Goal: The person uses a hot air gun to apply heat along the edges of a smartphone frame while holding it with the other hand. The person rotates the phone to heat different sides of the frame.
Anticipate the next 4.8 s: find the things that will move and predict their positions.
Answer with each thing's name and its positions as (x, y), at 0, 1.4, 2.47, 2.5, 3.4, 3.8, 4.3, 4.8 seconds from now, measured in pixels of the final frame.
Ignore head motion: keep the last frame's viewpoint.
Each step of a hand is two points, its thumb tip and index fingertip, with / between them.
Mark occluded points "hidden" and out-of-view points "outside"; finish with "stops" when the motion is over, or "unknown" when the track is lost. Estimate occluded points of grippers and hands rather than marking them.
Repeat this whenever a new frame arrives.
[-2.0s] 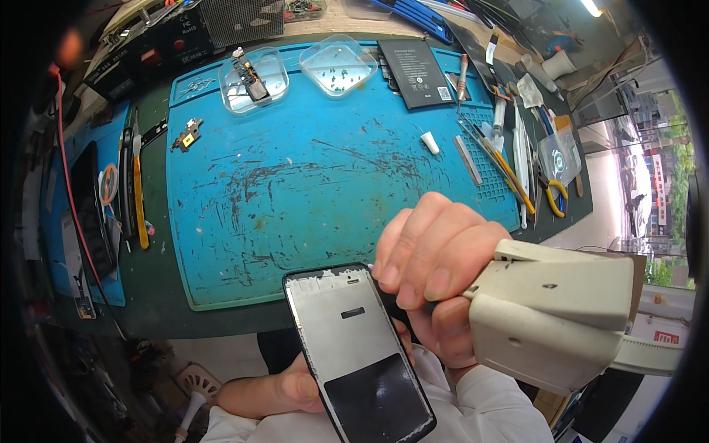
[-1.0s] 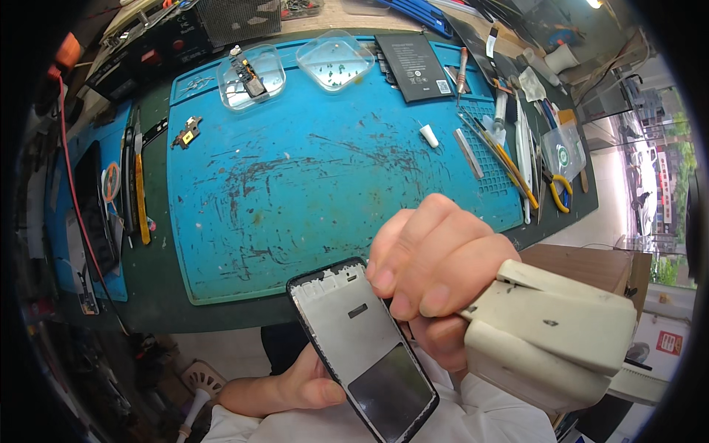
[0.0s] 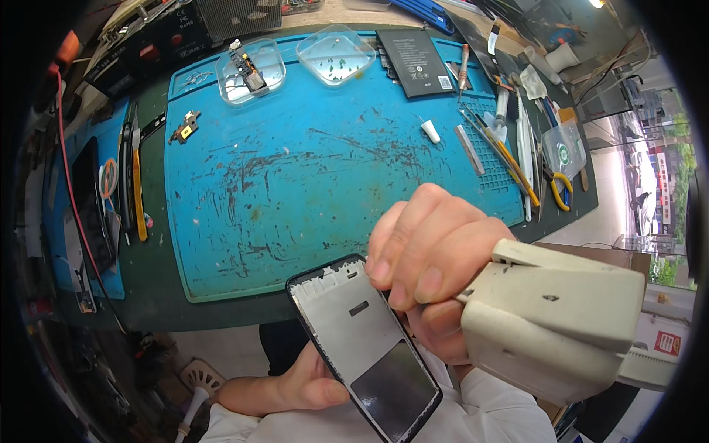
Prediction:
black smartphone frame: (366, 344) (374, 342) (380, 336) stops
beige glue dispenser gun: (532, 315) (533, 323) (537, 327) (538, 327) (539, 335) (537, 336) (541, 330) (542, 328)
left hand: (339, 394)/(387, 325) (374, 392)/(386, 297) (390, 388)/(387, 306) (390, 388)/(386, 306) (396, 391)/(376, 293) unknown
right hand: (413, 333)/(425, 295) (401, 328)/(432, 305) (424, 343)/(440, 304) (424, 343)/(440, 304) (444, 344)/(451, 314) (446, 348)/(448, 312) stops

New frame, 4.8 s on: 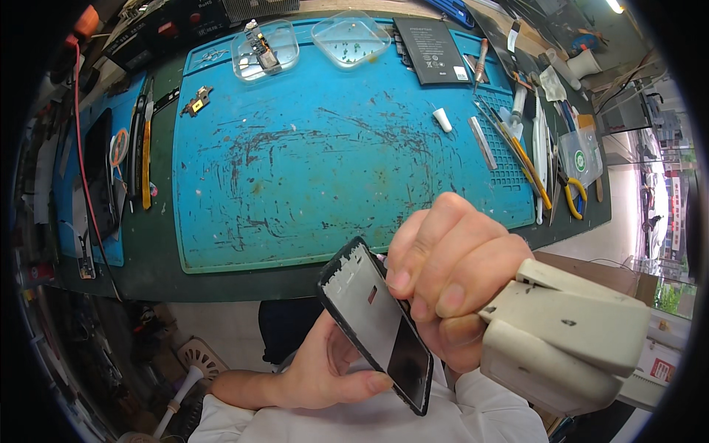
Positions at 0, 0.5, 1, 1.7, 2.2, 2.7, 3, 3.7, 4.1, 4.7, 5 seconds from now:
right hand: (434, 344)/(444, 303) (439, 340)/(451, 303) (442, 337)/(450, 304) (434, 337)/(453, 305) (438, 337)/(459, 314) (446, 338)/(462, 317) (447, 342)/(462, 316) (451, 341)/(460, 320) (449, 341)/(459, 325) (450, 347)/(461, 328) (443, 340)/(460, 327)

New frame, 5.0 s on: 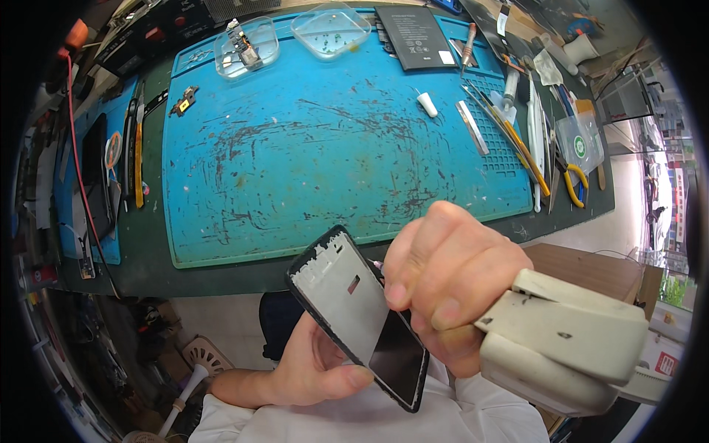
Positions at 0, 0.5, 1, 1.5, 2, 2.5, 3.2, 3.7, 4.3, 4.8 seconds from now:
beige glue dispenser gun: (543, 337) (549, 343) (547, 338) (555, 323) (561, 313) (558, 321) (555, 333) (554, 338) (554, 340) (554, 344)
left hand: (368, 381)/(368, 271) (364, 381)/(370, 270) (369, 381)/(371, 270) (363, 375)/(369, 271) (355, 376)/(373, 278) (361, 370)/(372, 272) stops
right hand: (420, 335)/(442, 321) (429, 343)/(450, 325) (426, 338)/(447, 321) (445, 334)/(462, 312) (466, 323)/(471, 299) (450, 335)/(466, 310) (428, 333)/(457, 329) (433, 339)/(458, 332) (450, 359)/(451, 332) (446, 350)/(462, 338)

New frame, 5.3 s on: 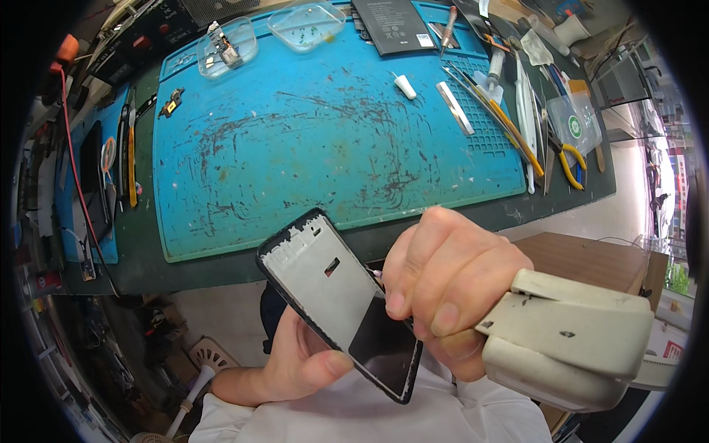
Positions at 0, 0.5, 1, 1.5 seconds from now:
right hand: (437, 367)/(434, 326) (421, 345)/(443, 332) (420, 350)/(446, 337) (429, 356)/(451, 338)

